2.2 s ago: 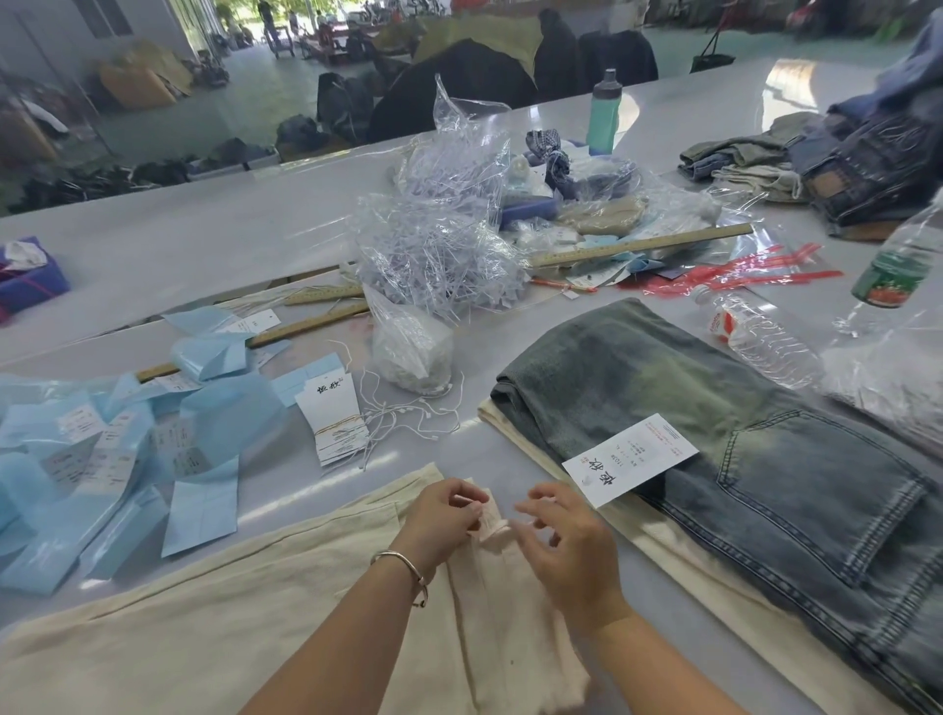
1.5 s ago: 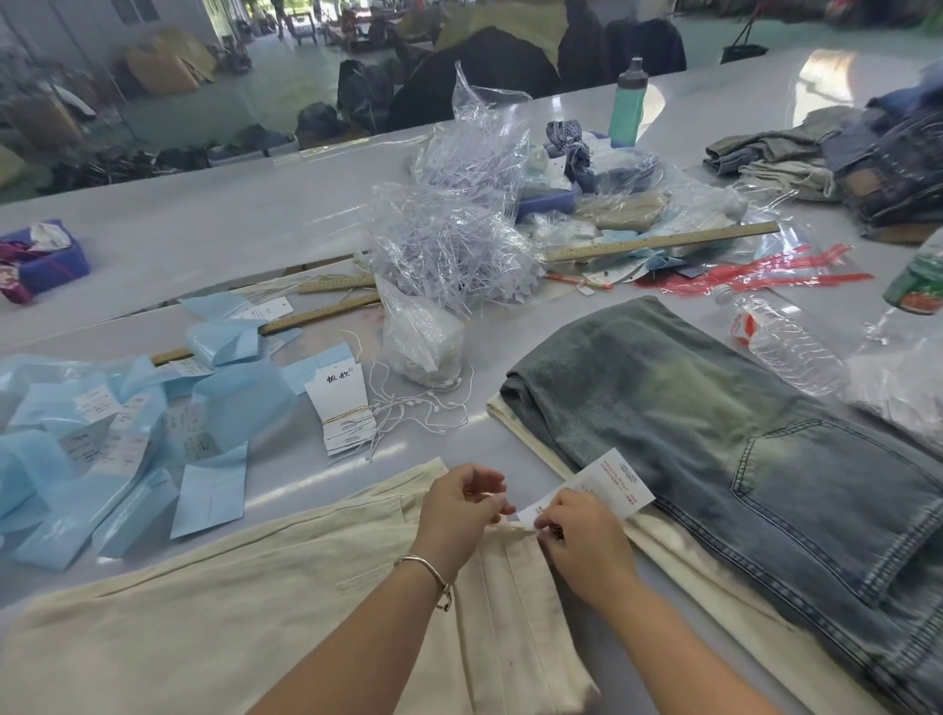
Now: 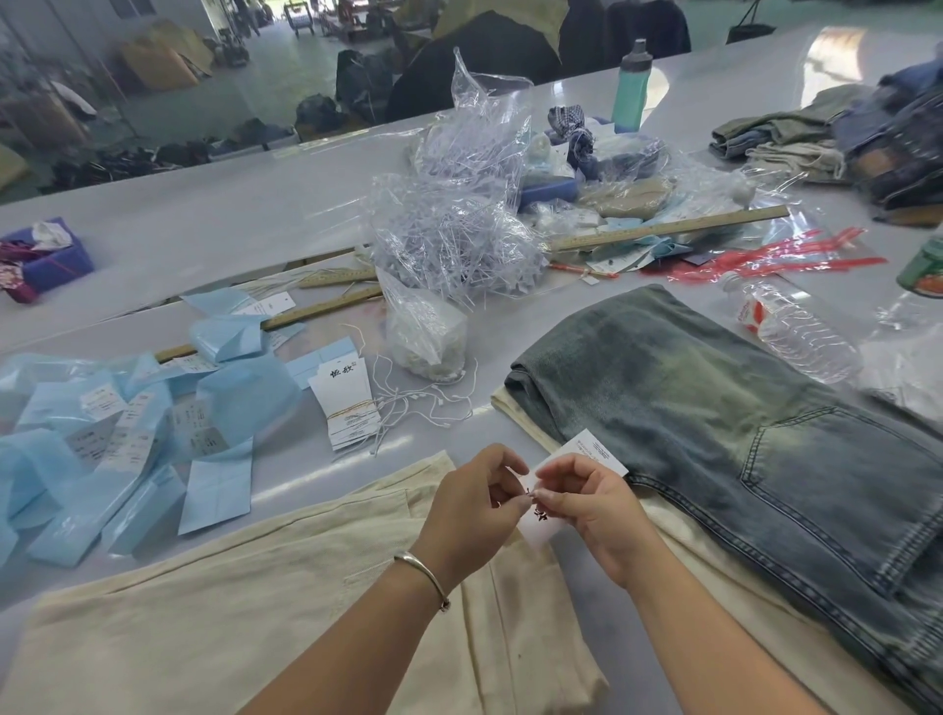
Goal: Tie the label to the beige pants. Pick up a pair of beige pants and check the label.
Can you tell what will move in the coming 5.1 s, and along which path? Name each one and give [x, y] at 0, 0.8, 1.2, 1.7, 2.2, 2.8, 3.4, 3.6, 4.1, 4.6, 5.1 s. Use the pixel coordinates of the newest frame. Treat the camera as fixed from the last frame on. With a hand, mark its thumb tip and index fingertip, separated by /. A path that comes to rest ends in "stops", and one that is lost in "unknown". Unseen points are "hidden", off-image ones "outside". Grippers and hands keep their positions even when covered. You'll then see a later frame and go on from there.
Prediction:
beige pants: [302, 612] [302, 612] [302, 612] [302, 612] [313, 677] [348, 695] [823, 578] [851, 437] [796, 439] [631, 410] hidden
white hang tag with string: [567, 482] [569, 486] [565, 488] [565, 493] [565, 493] outside hidden outside outside hidden hidden
left hand: [528, 497]/[526, 476] [534, 511]/[525, 488] [536, 527]/[512, 507] [369, 576]/[369, 567] outside [86, 652]/[72, 631] [595, 305]/[542, 276] [646, 206]/[630, 157] [668, 445]/[661, 434] [234, 510]/[241, 490] outside
right hand: [537, 499]/[538, 476] [538, 513]/[538, 494] [538, 531]/[541, 512] [400, 553]/[409, 554] [317, 601]/[336, 486] [392, 557]/[407, 556] outside outside [749, 467]/[755, 434] [334, 461]/[343, 472] outside

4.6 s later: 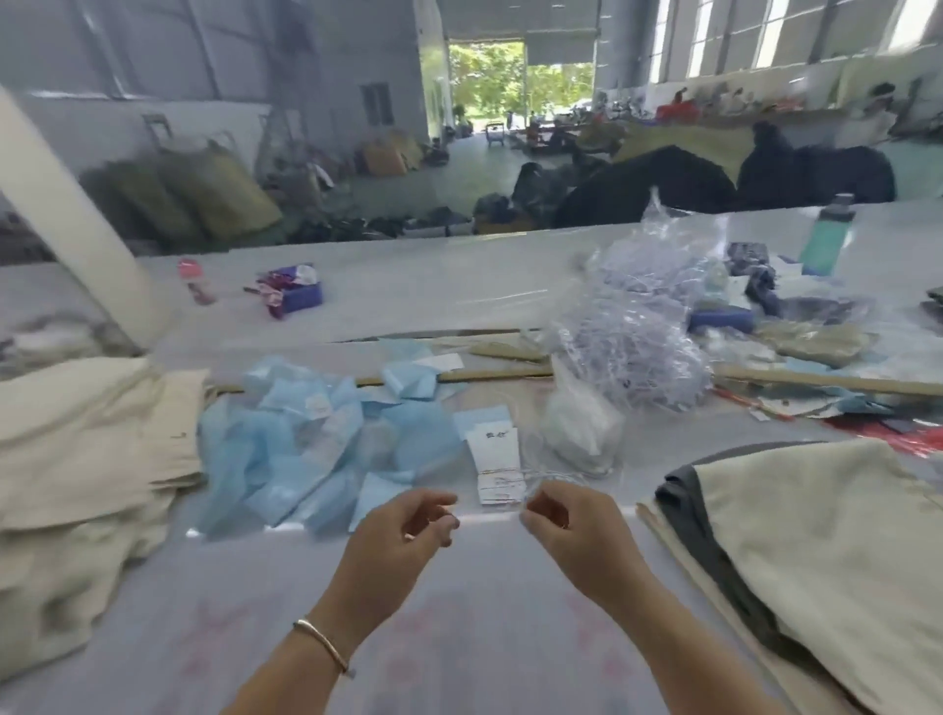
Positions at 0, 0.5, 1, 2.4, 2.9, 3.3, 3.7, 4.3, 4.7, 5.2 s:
beige pants: [74, 435] [74, 435] [11, 451] [227, 482] [260, 510] [292, 538] [333, 573] [275, 518] [384, 505] [438, 394]
left hand: [448, 526]/[460, 512] outside outside outside unknown
right hand: [527, 514]/[533, 526] outside outside [49, 457]/[69, 428] unknown

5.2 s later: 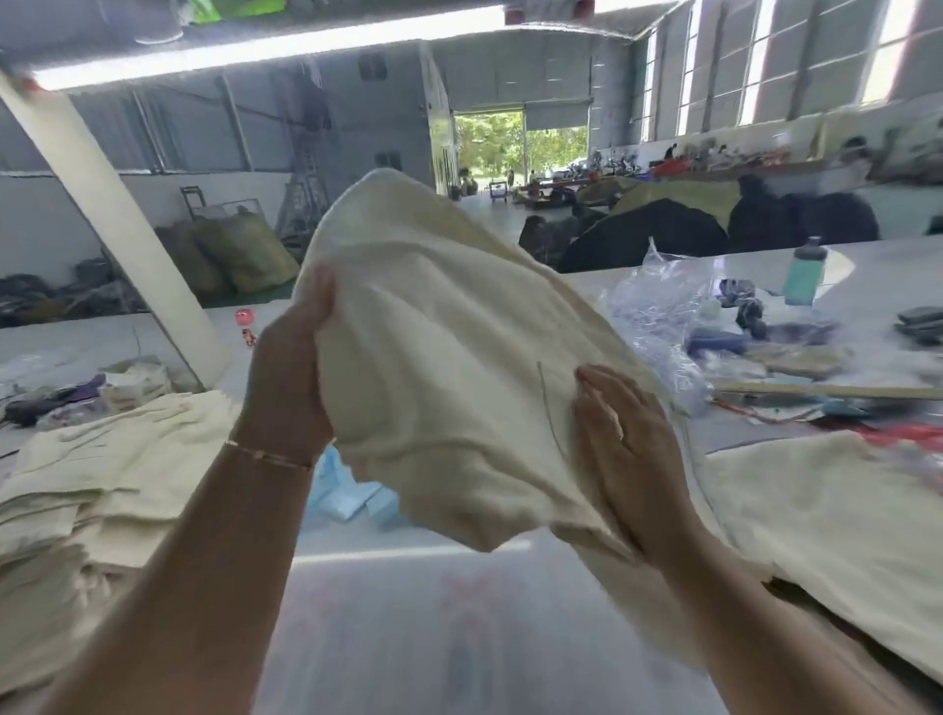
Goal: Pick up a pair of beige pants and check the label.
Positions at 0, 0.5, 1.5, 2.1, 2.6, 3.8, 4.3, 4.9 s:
beige pants: [494, 391] [516, 656] [510, 661] [516, 678] [506, 683] [516, 692] [517, 674] [517, 674]
left hand: [330, 276]/[384, 285] [318, 685]/[305, 675] [381, 661]/[399, 649] [452, 633]/[435, 617] [471, 622]/[472, 607] [469, 612]/[475, 599] [277, 557]/[278, 552] [292, 499]/[292, 488]
right hand: [586, 396]/[576, 371] [556, 633]/[613, 577] [466, 665]/[485, 641] [469, 626]/[490, 614] [557, 572]/[560, 568] [513, 562]/[496, 544] [371, 556]/[349, 549] [326, 504]/[314, 494]

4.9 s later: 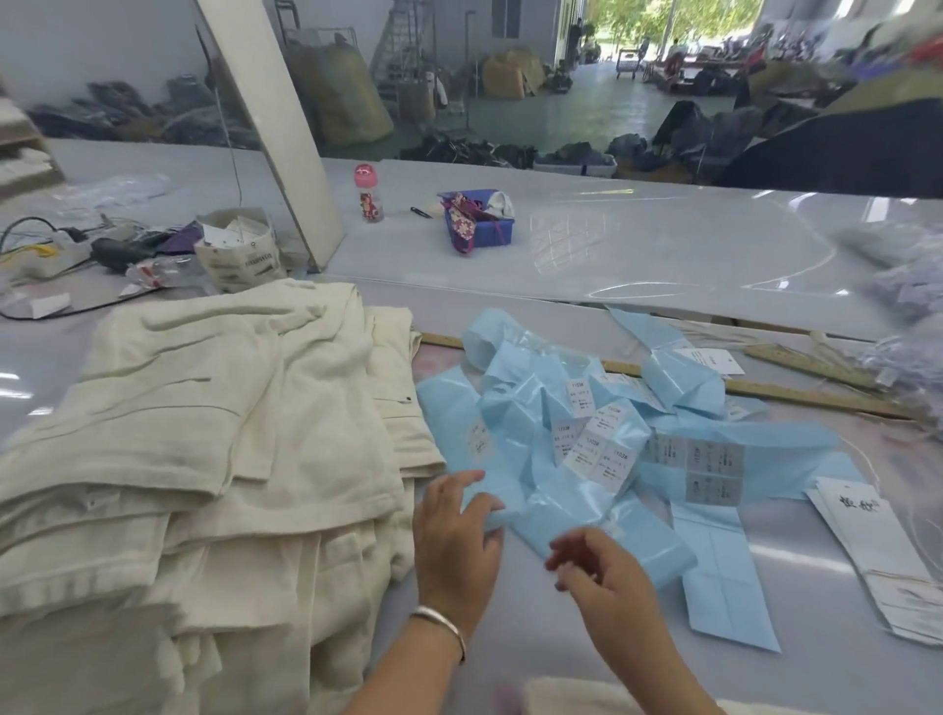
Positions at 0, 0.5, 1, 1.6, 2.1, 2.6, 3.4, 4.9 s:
blue sticker backing strip: [466, 439] [488, 508] [481, 509] [486, 515] [482, 531] [482, 514] [460, 423] [460, 423]
small white sticker: [479, 439] [509, 512] [496, 501] [495, 488] [499, 493] [497, 488] [601, 562] [861, 551]
white hang tag: [881, 553] [881, 553] [881, 553] [881, 553] [881, 553] [881, 553] [881, 553] [911, 547]
left hand: [491, 530]/[497, 515] [475, 598]/[491, 607] [531, 650]/[499, 619] [491, 483]/[481, 464] [493, 485]/[483, 473] [478, 474]/[475, 472] [603, 563]/[602, 549] [885, 551]/[895, 521]
right hand: [564, 572]/[552, 556] [515, 489]/[521, 483] [498, 491]/[503, 487] [489, 456]/[486, 475] [488, 466]/[488, 470] [494, 459]/[495, 463] [687, 544]/[688, 555] [911, 490]/[888, 481]

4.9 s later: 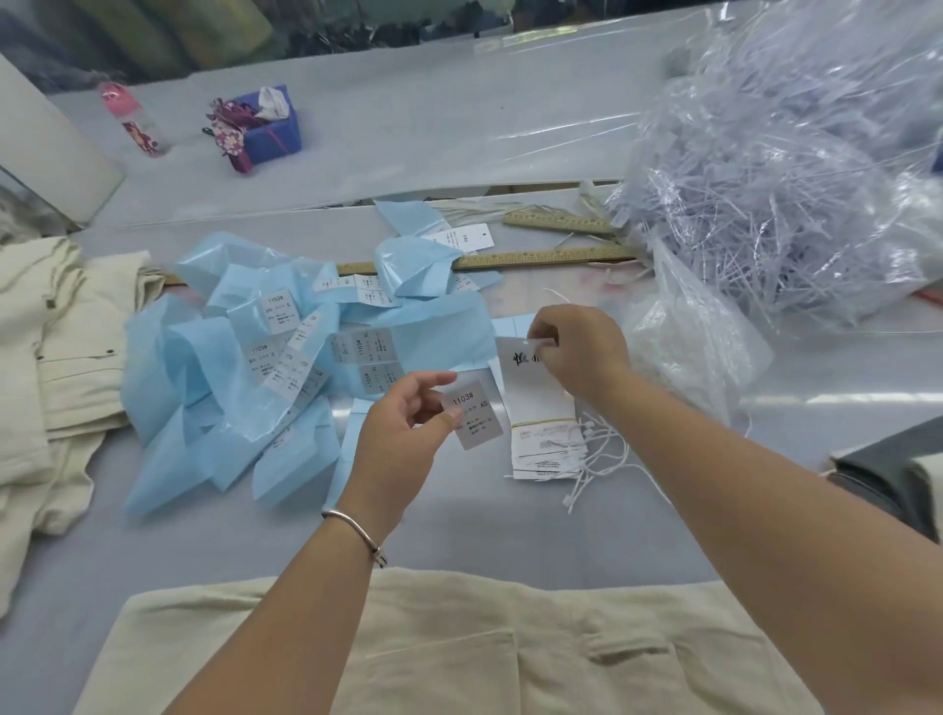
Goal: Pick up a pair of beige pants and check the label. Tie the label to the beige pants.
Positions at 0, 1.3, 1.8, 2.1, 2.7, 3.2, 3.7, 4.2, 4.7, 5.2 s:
small white sticker: [473, 411] outside outside outside outside outside outside outside outside [515, 683]
white hang tag: [536, 395] outside outside outside outside hidden hidden outside outside [510, 698]
left hand: [457, 409]/[459, 378] outside outside outside outside outside outside outside outside [521, 704]/[507, 663]
right hand: [552, 338]/[534, 334] outside outside outside outside outside outside outside outside [685, 587]/[694, 571]

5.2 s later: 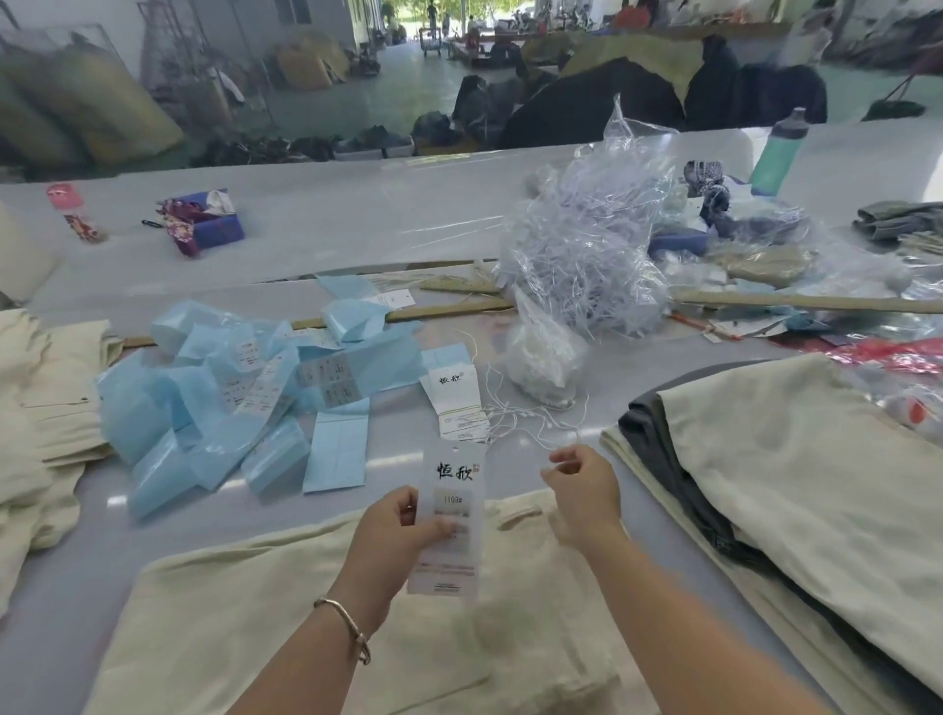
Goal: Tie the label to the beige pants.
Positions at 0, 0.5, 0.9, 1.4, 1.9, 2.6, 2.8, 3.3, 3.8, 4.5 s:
small white sticker: [451, 519] [449, 482] [451, 486] [382, 557] [368, 635] [306, 621] [314, 643] [325, 690] hidden hidden
white hang tag: [448, 517] [447, 485] [450, 490] [377, 533] [375, 624] [306, 605] [313, 629] [332, 674] [346, 654] outside
white tag string: hidden [555, 427] [524, 409] [443, 555] [436, 544] [425, 523] [363, 558] [383, 566] [376, 587] [530, 605]
left hand: [455, 528]/[446, 511] [446, 475]/[437, 470] [446, 487]/[453, 471] [374, 516]/[381, 520] [373, 591]/[406, 607] [321, 607]/[326, 558] [325, 603]/[336, 551] [336, 628]/[374, 574] [370, 586]/[372, 590] [493, 543]/[492, 558]
right hand: [546, 472]/[548, 460] [583, 433]/[582, 435] [524, 416]/[535, 417] [444, 544]/[458, 543] [386, 588]/[375, 595] [437, 536]/[420, 572] [360, 556]/[362, 587] [397, 560]/[402, 619] [383, 583]/[387, 645] [505, 560]/[504, 573]

